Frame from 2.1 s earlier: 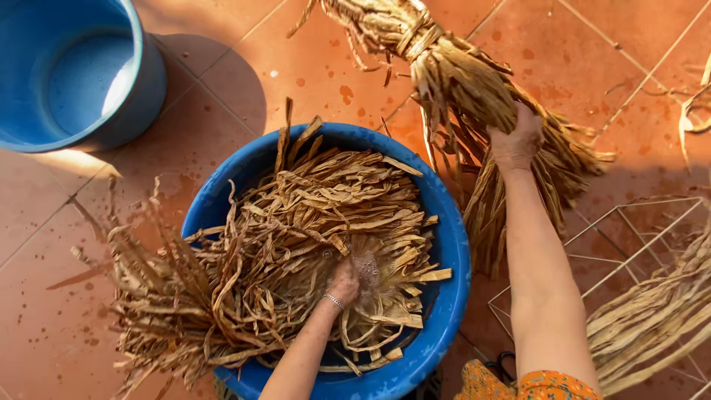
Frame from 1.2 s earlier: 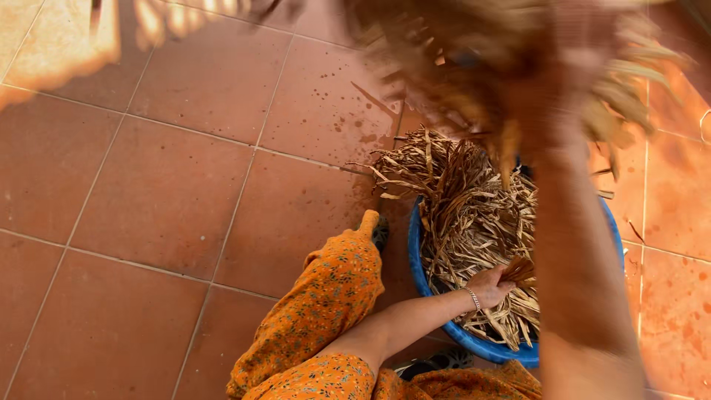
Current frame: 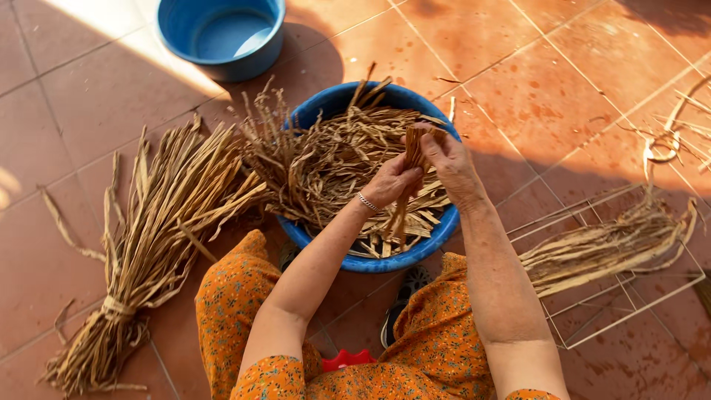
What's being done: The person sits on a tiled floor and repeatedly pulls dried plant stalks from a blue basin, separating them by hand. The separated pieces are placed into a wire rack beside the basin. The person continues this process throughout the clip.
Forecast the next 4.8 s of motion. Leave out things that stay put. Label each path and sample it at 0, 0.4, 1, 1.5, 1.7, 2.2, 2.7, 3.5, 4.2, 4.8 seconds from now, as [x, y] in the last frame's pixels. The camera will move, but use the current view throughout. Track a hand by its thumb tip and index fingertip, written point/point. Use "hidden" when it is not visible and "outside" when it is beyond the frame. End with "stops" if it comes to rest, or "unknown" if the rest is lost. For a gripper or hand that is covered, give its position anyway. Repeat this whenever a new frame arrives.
thick handful of dried stalks: [409, 178] [436, 171] [454, 168] [471, 191] [482, 196] [489, 195] [501, 145] [407, 187] [489, 56] [489, 126]
left hand: [420, 169]/[424, 166] [449, 180]/[440, 165] [452, 185]/[439, 197] [416, 217]/[404, 219] [400, 219]/[389, 221] [371, 213]/[369, 213] [375, 100]/[380, 103] [343, 211]/[345, 203] [399, 115]/[391, 106] [327, 216]/[339, 190]
right hand: [426, 136]/[417, 129] [436, 142]/[422, 150] [507, 117]/[490, 136] [628, 152]/[594, 159] [653, 166]/[616, 169] [684, 182]/[644, 181] [670, 164]/[634, 159] [430, 166]/[433, 167] [574, 113]/[578, 110] [619, 122]/[604, 119]

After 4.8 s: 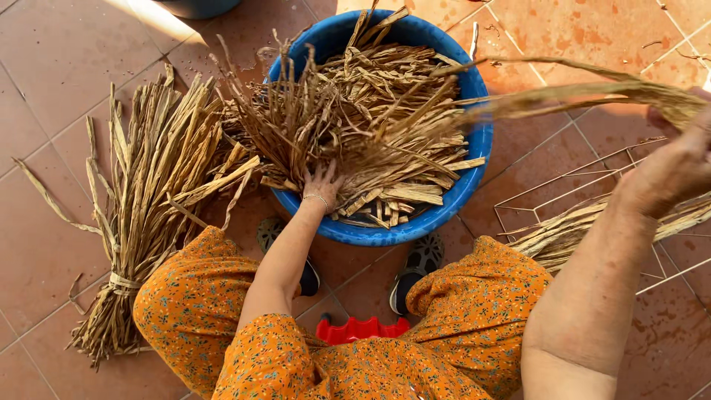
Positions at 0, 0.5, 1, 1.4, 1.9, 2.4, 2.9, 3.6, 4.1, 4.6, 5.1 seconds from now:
thick handful of dried stalks: [522, 102] [587, 103] [621, 65] [547, 42] [401, 159] [367, 185] [378, 163] [391, 111] [302, 109] [284, 59] [321, 75]
left hand: [332, 201]/[343, 171] [334, 204]/[342, 180] [352, 179]/[349, 150] [455, 179]/[440, 91] [352, 198]/[346, 185] [340, 199]/[352, 188] [343, 197]/[344, 185] [407, 106]/[412, 103] [198, 30]/[222, 44] [176, 16]/[184, 28] [194, 25]/[188, 34]
right hand: [705, 101]/[683, 94] outside outside [691, 72]/[706, 63] [444, 131]/[441, 123] [396, 191]/[378, 177] [394, 154]/[390, 149] [400, 163]/[412, 99] [363, 159]/[363, 152] [414, 86]/[415, 85] [452, 121]/[452, 116]

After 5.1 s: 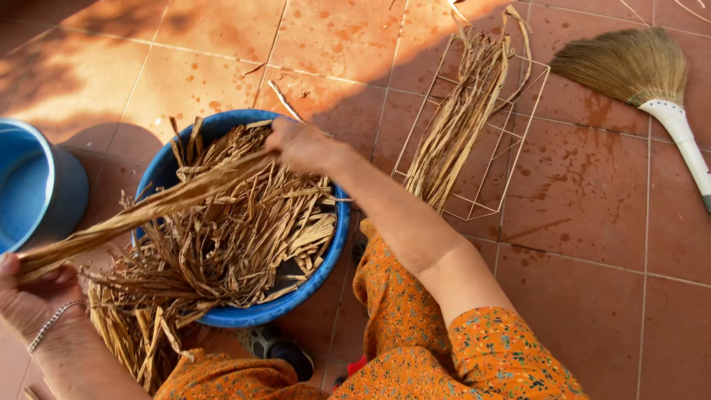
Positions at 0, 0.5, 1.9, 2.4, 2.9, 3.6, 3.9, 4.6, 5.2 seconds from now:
thick handful of dried stalks: [156, 206] [452, 45] [477, 114] [477, 114] hidden hidden hidden hidden hidden
thin bunch of dried stalks: hidden hidden hidden hidden hidden [283, 214] [290, 209] [340, 179] [366, 165]
left hand: [17, 257]/[18, 266] [382, 124]/[373, 107] [299, 227]/[301, 221] [323, 223]/[323, 219] [321, 236]/[324, 238] [285, 231]/[290, 222] [292, 226]/[305, 223] [337, 192]/[344, 198] [312, 247]/[319, 254]

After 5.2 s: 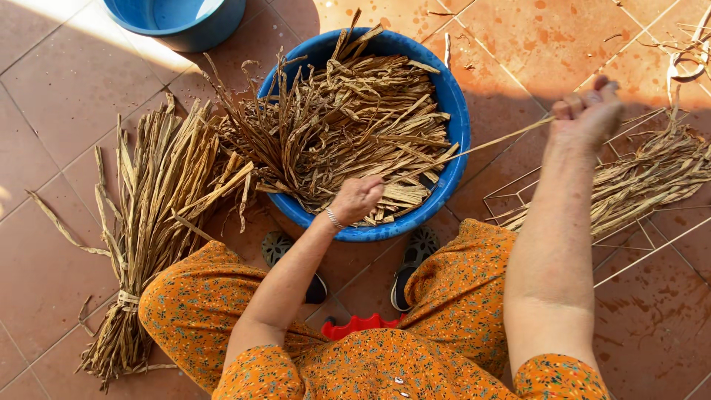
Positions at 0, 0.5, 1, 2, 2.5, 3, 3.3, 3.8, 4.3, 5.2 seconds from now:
thin bunch of dried stalks: [472, 150] [463, 131] [460, 129] [432, 150] [441, 145] [457, 144] [466, 145] [477, 139] [477, 118] [456, 134]
left hand: [376, 186]/[376, 196] [344, 184]/[345, 169] [386, 167]/[386, 159] [400, 157]/[401, 144] [434, 114]/[441, 113] [441, 163]/[438, 172] [405, 185]/[402, 193] [355, 187]/[354, 191] [391, 144]/[394, 136] [414, 119]/[417, 110]
right hand: [615, 81]/[599, 80] [526, 55]/[507, 63] [499, 60]/[485, 66] [411, 106]/[410, 107] [447, 88]/[427, 102] [542, 60]/[524, 68] [602, 69]/[583, 73] [646, 60]/[625, 67] [552, 36]/[535, 47] [470, 60]/[478, 50]

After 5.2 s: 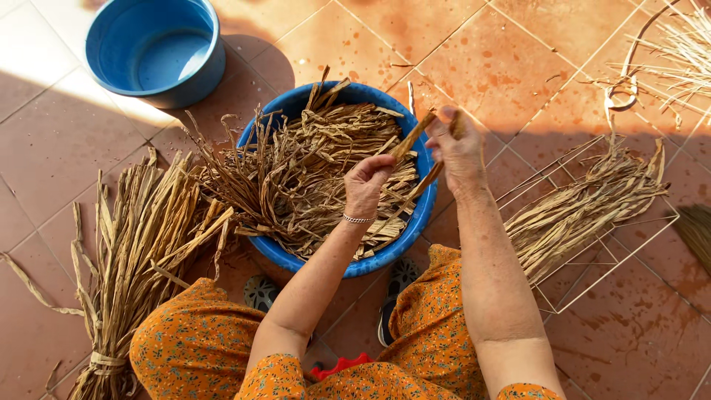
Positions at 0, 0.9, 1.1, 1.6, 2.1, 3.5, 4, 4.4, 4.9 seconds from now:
thin bunch of dried stalks: [428, 180] [428, 157] [436, 164] [455, 184] [483, 186] [449, 194] [420, 180] [426, 144] [436, 169]
left hand: [389, 168]/[391, 160] [422, 154]/[425, 160] [429, 175]/[429, 180] [405, 223]/[400, 226] [352, 239]/[350, 239] [376, 166]/[377, 169] [406, 142]/[413, 137] [418, 147]/[418, 152] [403, 201]/[401, 207]
right hand: [433, 118]/[439, 109] [445, 115]/[428, 125] [480, 113]/[463, 119] [559, 116]/[542, 119] [625, 140]/[609, 141] [456, 109]/[453, 118] [409, 127]/[398, 129] [444, 105]/[430, 111] [507, 106]/[495, 111]

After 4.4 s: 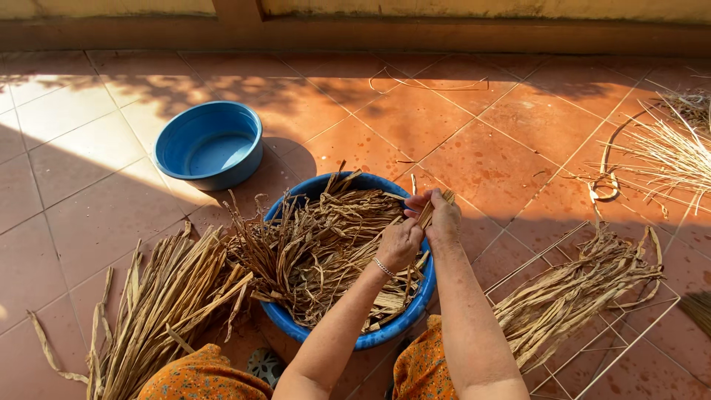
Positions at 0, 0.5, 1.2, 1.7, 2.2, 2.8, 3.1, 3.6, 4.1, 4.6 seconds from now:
thin bunch of dried stalks: [422, 222] [433, 246] [463, 257] [449, 254] [435, 244] [422, 256] [427, 253] [435, 241] [442, 256] [451, 274]
left hand: [415, 225]/[416, 229] [402, 272]/[400, 279] [330, 293]/[328, 293] [347, 263]/[351, 261] [376, 249]/[375, 249] [407, 216]/[414, 220] [416, 215]/[420, 227] [433, 240]/[432, 245] [420, 287]/[417, 293] [388, 318]/[381, 325]
right hand: [437, 191]/[425, 195] [494, 194]/[484, 198] [551, 207]/[543, 211] [494, 186]/[483, 195] [438, 183]/[443, 191] [414, 195]/[410, 199] [419, 195]/[408, 205] [461, 194]/[453, 199] [494, 201]/[487, 205] [523, 210]/[520, 211]

